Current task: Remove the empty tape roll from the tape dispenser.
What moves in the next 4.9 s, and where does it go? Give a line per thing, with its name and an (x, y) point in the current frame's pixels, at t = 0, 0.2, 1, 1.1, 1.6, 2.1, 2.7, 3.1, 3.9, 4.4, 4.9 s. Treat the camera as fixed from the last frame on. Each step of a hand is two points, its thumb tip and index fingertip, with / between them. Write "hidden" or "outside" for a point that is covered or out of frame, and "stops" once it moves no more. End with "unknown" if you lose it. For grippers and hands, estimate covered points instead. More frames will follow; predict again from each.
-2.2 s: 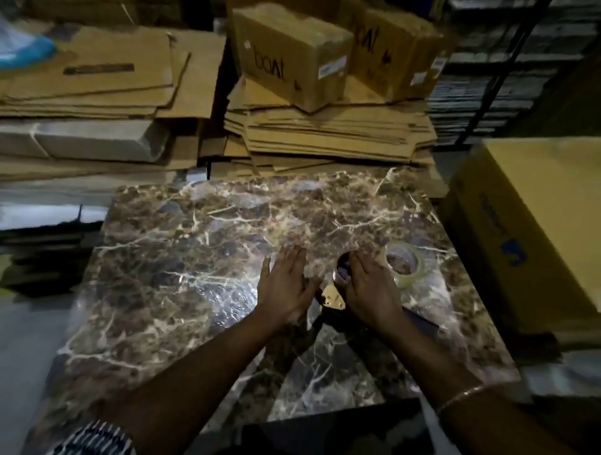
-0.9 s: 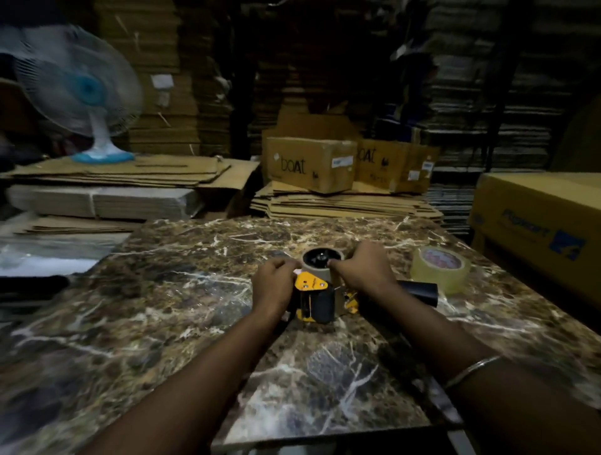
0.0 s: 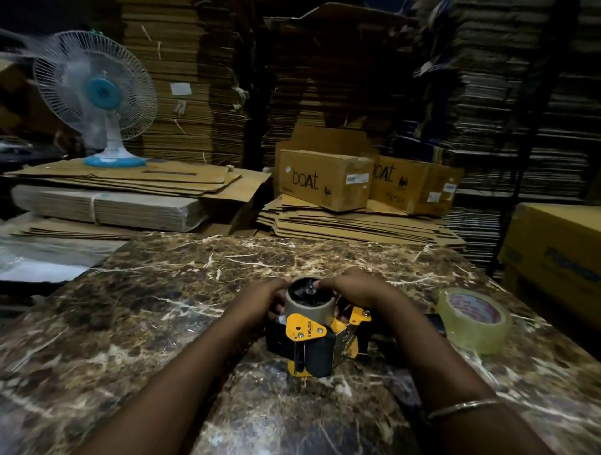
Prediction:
empty cardboard tape roll: (310, 301) (309, 302) (313, 304) (313, 304) (312, 301) (313, 297) (313, 295) (313, 293) stops
left hand: (288, 280)/(290, 304) (300, 290)/(297, 299) (306, 291)/(304, 293) (307, 290)/(305, 294) (307, 292)/(300, 300) (307, 292)/(302, 293) (280, 309)/(292, 299) (297, 328)/(300, 291) (302, 329)/(305, 295) stops
right hand: (315, 284)/(329, 295) (313, 285)/(327, 302) (321, 290)/(324, 300) (319, 288)/(323, 300) (319, 288)/(322, 300) (320, 289)/(330, 297) (317, 289)/(314, 267) (317, 317)/(313, 265) (316, 310)/(319, 265) (317, 309)/(321, 265) (317, 305)/(320, 261)

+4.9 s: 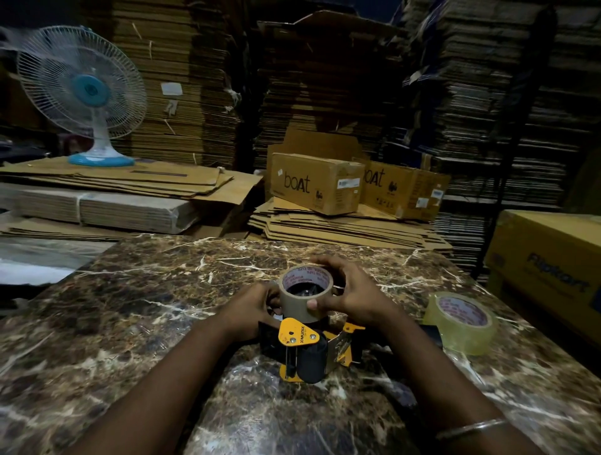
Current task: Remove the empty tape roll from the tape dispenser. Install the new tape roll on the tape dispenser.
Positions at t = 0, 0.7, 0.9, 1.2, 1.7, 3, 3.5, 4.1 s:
yellow and black tape dispenser: (316, 348) (312, 343) (313, 346) (314, 344) (316, 343) (317, 372) (311, 369) (311, 369)
empty cardboard tape roll: (306, 293) (317, 262) (319, 262) (343, 274) (347, 282) (365, 295) stops
full clear yellowish tape roll: (460, 323) (460, 323) (460, 323) (460, 323) (460, 323) (460, 323) (461, 320) (461, 308)
left hand: (295, 334)/(295, 297) (292, 326)/(286, 314) (297, 330)/(294, 311) (273, 327)/(288, 303) (261, 289)/(272, 284) (307, 275)/(309, 289) (381, 291)/(380, 288) (402, 297)/(402, 298)
right hand: (311, 308)/(313, 265) (308, 286)/(322, 250) (307, 275)/(333, 242) (326, 276)/(355, 266) (329, 282)/(365, 267) (326, 357)/(350, 380) (446, 321)/(458, 311) (450, 319)/(465, 305)

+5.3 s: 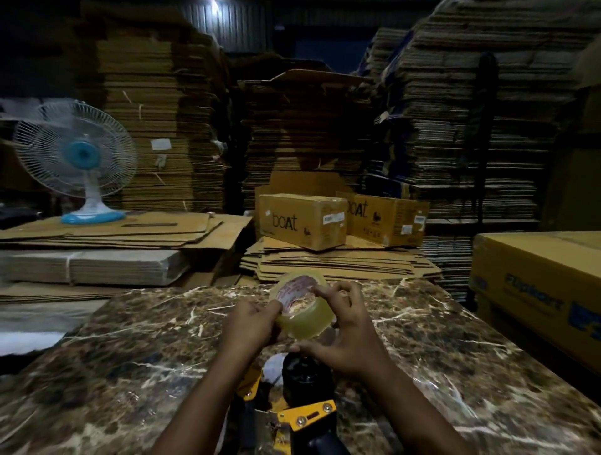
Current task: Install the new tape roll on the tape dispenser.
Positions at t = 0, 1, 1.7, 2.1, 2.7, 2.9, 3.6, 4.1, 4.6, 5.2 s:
full clear yellowish tape roll: (303, 305) (341, 321) (340, 327) (320, 333) (306, 350) (306, 351) (306, 356) (306, 359) (306, 361) (307, 373)
left hand: (280, 303)/(281, 330) (297, 312)/(299, 319) (289, 309)/(290, 316) (262, 316)/(264, 324) (253, 330)/(262, 337) (266, 313)/(271, 324) (285, 344)/(286, 343) (290, 351)/(285, 345) (281, 358)/(280, 343) (287, 371)/(289, 360)
right hand: (293, 349)/(309, 289) (358, 317)/(353, 306) (353, 330)/(355, 310) (332, 341)/(336, 316) (312, 363)/(322, 334) (310, 362)/(314, 324) (319, 374)/(308, 325) (316, 382)/(309, 328) (318, 388)/(308, 328) (311, 400)/(312, 343)

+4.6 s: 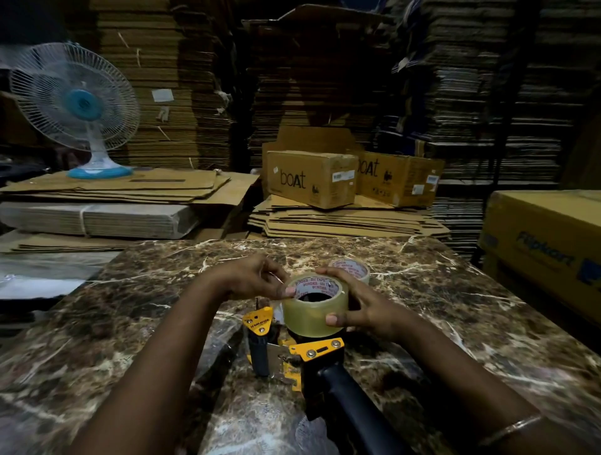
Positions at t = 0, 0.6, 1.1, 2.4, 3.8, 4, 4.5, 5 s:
yellow and black tape dispenser: (310, 358) (310, 358) (305, 359) (298, 367) (301, 351) (301, 350) (295, 353) (286, 356)
full clear yellowish tape roll: (315, 305) (316, 316) (315, 316) (322, 302) (317, 308) (313, 311) (312, 309) (303, 312)
left hand: (292, 300)/(291, 288) (297, 312)/(298, 304) (298, 295)/(294, 301) (263, 339)/(282, 302) (294, 330)/(294, 327) (293, 335)/(293, 331) (259, 346)/(251, 354) (225, 344)/(220, 352)
right hand: (326, 327)/(317, 275) (319, 337)/(321, 289) (323, 339)/(321, 290) (272, 354)/(267, 352) (295, 328)/(305, 317) (286, 358)/(300, 341) (277, 357)/(306, 354) (272, 360)/(304, 357)

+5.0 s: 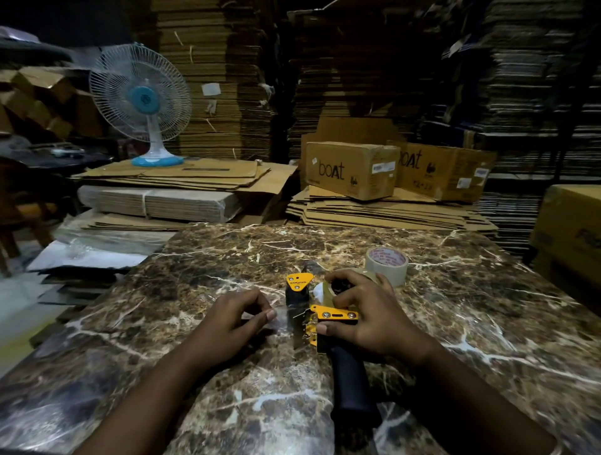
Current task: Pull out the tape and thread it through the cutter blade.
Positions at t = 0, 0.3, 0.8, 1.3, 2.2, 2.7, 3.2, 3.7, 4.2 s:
yellow and black tape dispenser: (329, 325) (326, 324) (325, 326) (326, 328) (324, 331) (325, 330) (323, 329) (319, 332) (315, 307)
full clear yellowish tape roll: (345, 288) (336, 293) (342, 288) (347, 283) (356, 279) (358, 279) (360, 280) (360, 280) (356, 274)
left hand: (273, 311)/(268, 318) (263, 319)/(292, 319) (288, 325)/(284, 317) (264, 321)/(263, 314) (240, 328)/(241, 322) (236, 314)/(241, 308) (240, 302)/(239, 306) (243, 296)/(249, 302) (257, 281)/(258, 294)
right hand: (316, 326)/(343, 329) (312, 328)/(314, 280) (307, 324)/(294, 267) (306, 326)/(295, 267) (289, 335)/(284, 269) (280, 330)/(281, 271) (291, 307)/(288, 267) (285, 310)/(286, 269) (285, 310)/(282, 264)

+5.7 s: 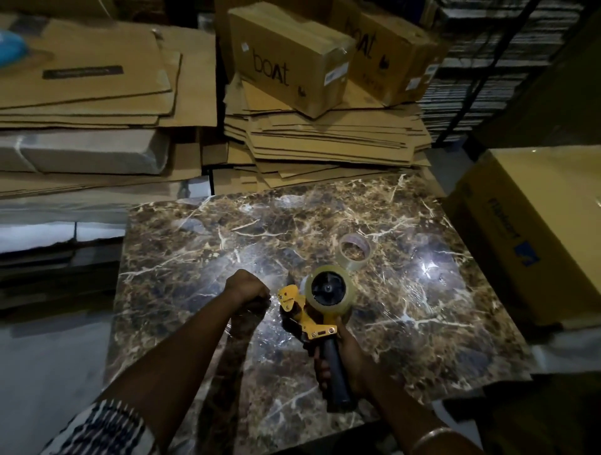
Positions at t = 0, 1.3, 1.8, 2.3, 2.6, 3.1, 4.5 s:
yellow and black tape dispenser: (318, 327) (263, 290) (278, 314) (286, 325) (283, 325) (279, 321) (366, 346)
full clear yellowish tape roll: (331, 290) (263, 258) (271, 280) (275, 292) (272, 292) (268, 290) (367, 304)
left hand: (271, 297)/(264, 296) (239, 263)/(231, 258) (241, 281)/(247, 278) (258, 292)/(257, 288) (262, 304)/(264, 293) (260, 303)/(264, 287) (256, 311)/(255, 288)
right hand: (333, 317)/(312, 356) (274, 284)/(282, 323) (287, 300)/(295, 331) (296, 314)/(297, 333) (298, 316)/(311, 332) (293, 317)/(312, 331) (385, 332)/(375, 374)

